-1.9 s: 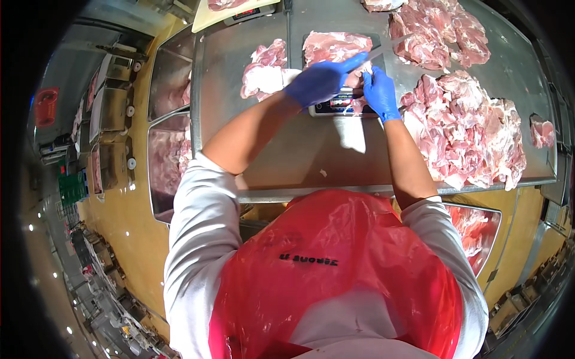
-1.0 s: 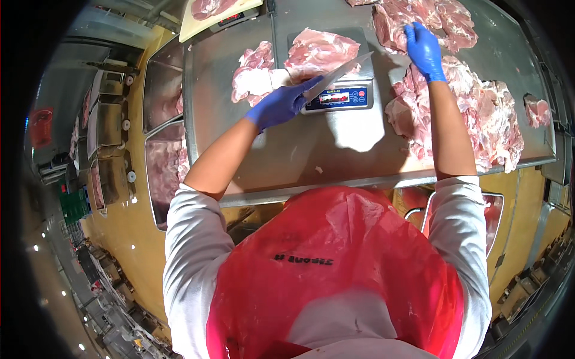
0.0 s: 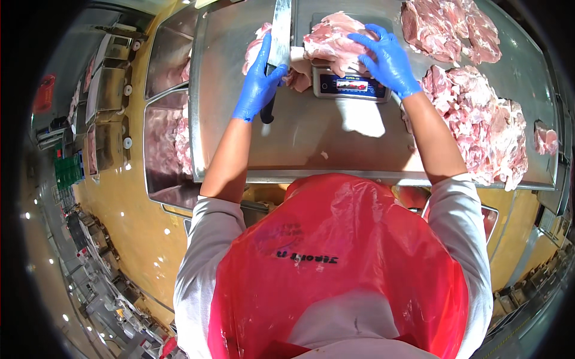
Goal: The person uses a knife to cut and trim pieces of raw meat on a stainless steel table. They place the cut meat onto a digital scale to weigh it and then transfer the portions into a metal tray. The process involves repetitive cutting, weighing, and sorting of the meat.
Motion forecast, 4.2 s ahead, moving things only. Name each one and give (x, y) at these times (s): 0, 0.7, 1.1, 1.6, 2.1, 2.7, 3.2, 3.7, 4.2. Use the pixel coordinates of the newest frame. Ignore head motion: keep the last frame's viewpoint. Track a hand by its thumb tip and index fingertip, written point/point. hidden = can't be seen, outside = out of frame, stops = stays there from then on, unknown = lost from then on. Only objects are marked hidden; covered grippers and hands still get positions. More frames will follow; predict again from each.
large knife with black handle: (278, 56) (346, 47) (327, 80) (337, 76) (272, 89) (292, 107) (314, 94) (314, 78) (328, 58)
large cut of raw meat: (340, 42) (336, 30) (336, 30) (336, 30) (336, 30) (337, 39) (345, 40) (350, 36) (352, 39)
small meat trimming: hidden (363, 45) (363, 48) (414, 37) hidden hidden hidden hidden hidden
left hand: (284, 68)/(267, 38) (345, 58)/(350, 31) (317, 98)/(332, 66) (333, 92)/(335, 61) (280, 102)/(259, 71) (299, 124)/(280, 96) (323, 101)/(304, 73) (326, 85)/(311, 59) (334, 70)/(325, 44)
right hand: (367, 54)/(359, 36) (361, 46)/(368, 48) (363, 48)/(368, 51) (415, 44)/(415, 41) (445, 57)/(434, 36) (351, 50)/(322, 30) (354, 53)/(338, 24) (361, 47)/(350, 26) (362, 52)/(349, 31)

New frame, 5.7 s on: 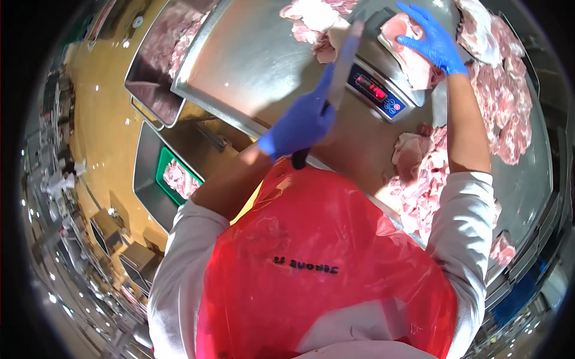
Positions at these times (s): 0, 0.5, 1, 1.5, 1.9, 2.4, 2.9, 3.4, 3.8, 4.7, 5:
large knife with black handle: (334, 94) (365, 51) (342, 119) (270, 106) (256, 101) (307, 78) (396, 62) (382, 49) (414, 71) (401, 69) (380, 74)
small pale fat scrap: hidden hidden hidden (314, 144) (301, 153) hidden hidden hidden hidden hidden hidden
thin strip of meat: hidden hidden hidden hidden hidden hidden (407, 76) (403, 75) (404, 77) (407, 79) (428, 79)
left hand: (326, 109)/(327, 65) (367, 60)/(367, 27) (334, 134)/(335, 96) (271, 138)/(254, 94) (261, 131)/(244, 94) (291, 102)/(300, 67) (372, 71)/(402, 59) (346, 36)/(378, 44) (385, 60)/(418, 69) (383, 69)/(408, 66) (351, 78)/(382, 71)
right hand: (401, 37)/(403, 5) (390, 36)/(395, 17) (400, 32)/(409, 10) (335, 94)/(338, 75) (303, 156)/(301, 143) (397, 110)/(414, 105) (402, 80)/(413, 80) (404, 83)/(411, 81) (400, 83)/(409, 81) (401, 77)/(412, 77) (421, 81)/(430, 86)

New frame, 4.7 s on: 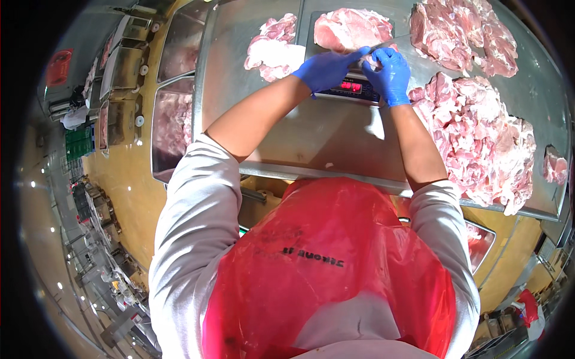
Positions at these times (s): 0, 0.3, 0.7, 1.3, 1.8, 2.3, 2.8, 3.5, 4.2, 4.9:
large knife with black handle: (359, 56) (345, 72) (349, 66) (359, 75) (309, 102) (283, 91) (334, 46) (360, 67) (367, 58) (250, 109)
thin strip of meat: (371, 61) (389, 49) hidden hidden hidden hidden hidden hidden hidden hidden
left hand: (346, 66)/(364, 50) (324, 88)/(345, 68) (336, 79)/(346, 52) (347, 92)/(357, 63) (311, 120)/(294, 80) (306, 114)/(297, 102) (343, 60)/(333, 50) (356, 92)/(356, 59) (364, 74)/(363, 46) (273, 120)/(258, 107)
right hand: (364, 62)/(373, 56) (385, 55)/(395, 54) (389, 49)/(395, 35) (391, 46)/(392, 44) (429, 118)/(421, 109) (396, 27)/(386, 11) (378, 49)/(376, 39) (375, 50)/(375, 44) (400, 46)/(398, 42) (463, 82)/(459, 67)

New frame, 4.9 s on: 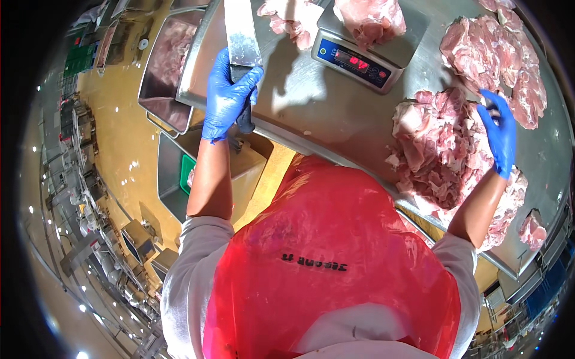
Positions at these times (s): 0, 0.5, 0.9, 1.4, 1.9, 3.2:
large knife with black handle: (243, 52) (270, 36) (291, 40) (326, 39) (330, 37) (375, 42)
large cut of raw meat: (370, 16) (369, 13) (386, 9) (394, 22) (389, 11) (392, 12)
left hand: (262, 69)/(252, 52) (278, 55)/(274, 42) (299, 57)/(295, 48) (327, 59)/(326, 45) (322, 52)/(327, 38) (380, 52)/(358, 22)
right hand: (480, 109)/(482, 93) (386, 13)/outside (391, 13)/outside outside (406, 34)/(406, 26) outside

